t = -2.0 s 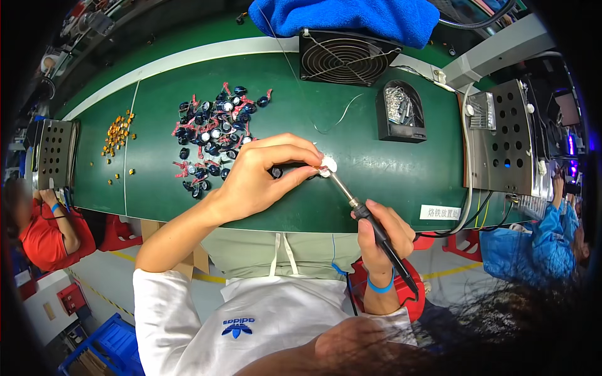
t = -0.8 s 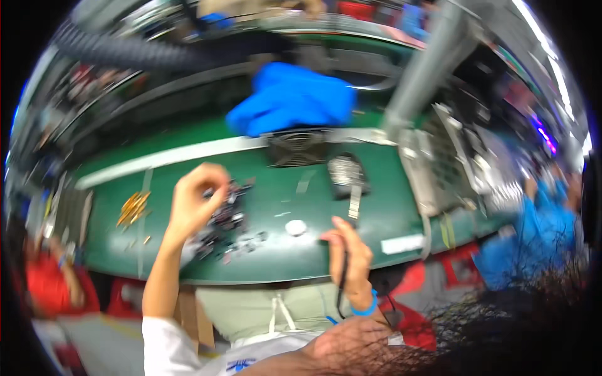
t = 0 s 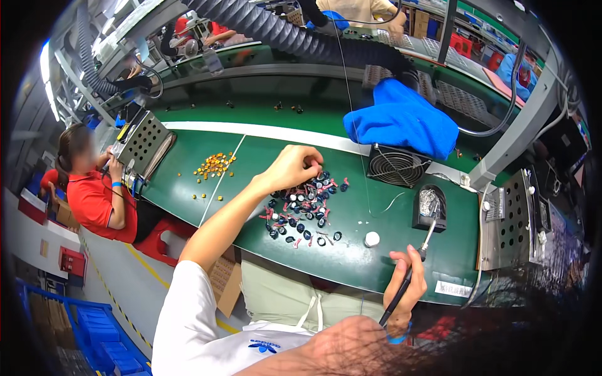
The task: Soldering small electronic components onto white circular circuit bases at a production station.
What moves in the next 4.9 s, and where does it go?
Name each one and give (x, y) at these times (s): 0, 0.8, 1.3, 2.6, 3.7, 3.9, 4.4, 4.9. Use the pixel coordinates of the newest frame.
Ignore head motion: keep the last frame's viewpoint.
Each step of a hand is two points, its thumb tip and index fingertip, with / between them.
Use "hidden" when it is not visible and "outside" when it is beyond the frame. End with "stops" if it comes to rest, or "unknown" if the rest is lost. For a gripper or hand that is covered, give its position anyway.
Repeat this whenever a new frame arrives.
soldering iron: (415, 266) (404, 265) (386, 262) (400, 279) (394, 285) stops
black component with red wires: hidden (329, 181) (363, 239) (361, 238) (362, 242) stops
left hand: (320, 168)/(318, 162) (321, 181)/(325, 173) (350, 243)/(358, 237) (345, 221)/(352, 215) (359, 239)/(367, 233) stops
right hand: (401, 262)/(409, 245) (390, 260)/(399, 244) (372, 256)/(375, 251) (389, 284)/(407, 256) (386, 279)/(396, 267) (390, 280)/(399, 267) (388, 280)/(397, 268) (385, 279)/(394, 268)

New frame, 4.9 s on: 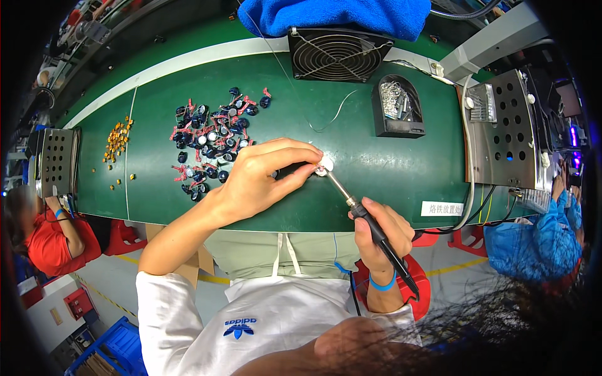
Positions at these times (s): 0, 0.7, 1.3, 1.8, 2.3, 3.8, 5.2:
soldering iron: (368, 221) (370, 222) (369, 223) (369, 223) (404, 179) (372, 221) (382, 201)
right hand: (356, 217)/(365, 198) (359, 219)/(367, 200) (358, 219)/(367, 199) (357, 220)/(367, 199) (389, 173)/(407, 150) (358, 216)/(370, 198) (358, 208)/(369, 174)

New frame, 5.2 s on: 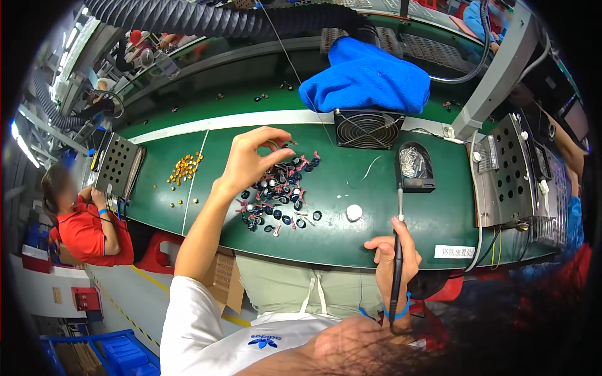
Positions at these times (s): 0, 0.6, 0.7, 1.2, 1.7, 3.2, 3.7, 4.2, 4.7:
soldering iron: (399, 240) (377, 236) (373, 231) (384, 228) (387, 231) (389, 259) stops
black component with red wires: (288, 145) (349, 214) (348, 215) (347, 217) (347, 217) (351, 214) stops
left hand: (289, 154)/(287, 139) (344, 221)/(347, 206) (347, 227)/(351, 214) (212, 159)/(217, 150) (194, 153)/(194, 146) (347, 214)/(353, 200) stops
right hand: (379, 244)/(389, 220) (355, 237)/(364, 230) (355, 237)/(359, 228) (361, 235)/(369, 228) (361, 235)/(370, 227) (379, 257)/(391, 241) (374, 256)/(386, 241) (379, 256)/(391, 241) (375, 259)/(388, 242)

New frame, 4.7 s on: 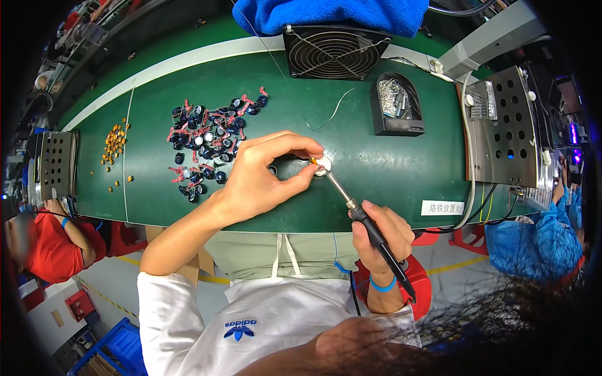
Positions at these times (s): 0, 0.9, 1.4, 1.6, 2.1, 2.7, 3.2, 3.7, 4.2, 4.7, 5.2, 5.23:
soldering iron: (365, 224) (407, 167) (363, 189) (368, 191) (379, 194) (335, 189) (367, 184) (382, 212) (367, 221) (355, 220) (360, 220) (361, 220)
black component with red wires: (318, 169) (277, 142) hidden hidden hidden hidden hidden hidden hidden hidden hidden hidden
black component with red wires: hidden hidden hidden (243, 102) (300, 161) (302, 163) (308, 173) stops
small gold disc: (313, 160) (262, 127) hidden hidden hidden hidden hidden hidden hidden hidden hidden hidden
left hand: (309, 169)/(317, 150) (263, 135)/(266, 123) (240, 104)/(244, 87) (240, 101)/(245, 89) (311, 164)/(314, 151) (301, 196)/(308, 170) (134, 127)/(133, 117) (257, 131)/(265, 116) (303, 161)/(311, 152) stops
right hand: (352, 223)/(367, 200) (389, 168)/(406, 138) (345, 187)/(354, 159) (348, 190)/(359, 165) (355, 189)/(365, 165) (318, 196)/(313, 185) (337, 191)/(344, 180) (360, 222)/(379, 184) (358, 217)/(369, 197) (343, 219)/(357, 196) stops

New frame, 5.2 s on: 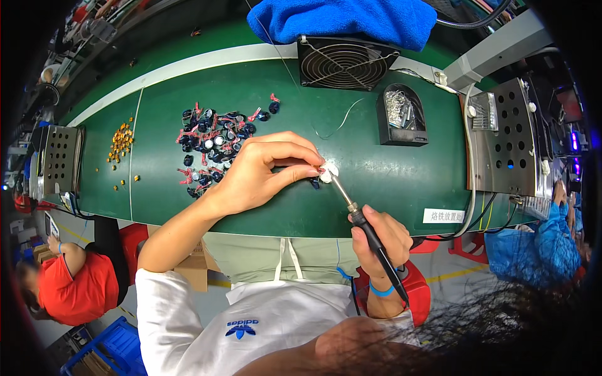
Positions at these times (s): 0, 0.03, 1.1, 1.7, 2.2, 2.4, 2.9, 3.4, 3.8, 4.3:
soldering iron: (365, 227) (366, 228) (386, 216) (384, 188) (389, 180) (381, 187) (385, 205) (355, 193) (376, 191) (377, 194)
black component with red wires: (316, 180) (316, 181) (313, 180) (207, 36) stops
black component with red wires: (274, 106) (274, 106) (274, 106) (274, 106) (294, 140) (301, 153) (319, 185) (315, 177) (322, 175) (322, 175)
left hand: (310, 170)/(319, 163) (310, 170)/(319, 164) (311, 170)/(317, 163) (215, 57)/(219, 43) (274, 108)/(282, 100) (260, 106)/(261, 92) (316, 178)/(323, 160) (314, 165)/(321, 148) (142, 139)/(144, 128) (151, 138)/(150, 131)
right hand: (352, 227)/(365, 204) (352, 227)/(366, 204) (366, 218)/(390, 187) (367, 189)/(386, 160) (371, 194)/(386, 166) (364, 197)/(381, 168) (361, 202)/(370, 183) (332, 196)/(335, 184) (346, 196)/(348, 171) (349, 197)/(355, 180)

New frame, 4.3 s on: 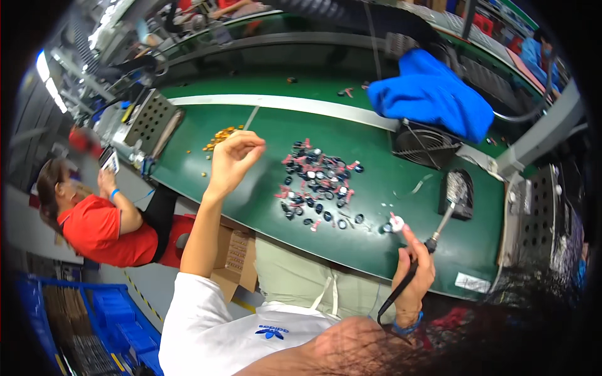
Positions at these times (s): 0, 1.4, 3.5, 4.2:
soldering iron: (425, 252) (413, 273) (414, 275) (447, 249)
left hand: (260, 149)/(262, 143) (385, 217)/(391, 214) (386, 215)/(395, 213) (385, 222)/(393, 218)
right hand: (403, 250)/(412, 236) (404, 270)/(419, 257) (405, 271)/(420, 258) (434, 247)/(453, 229)

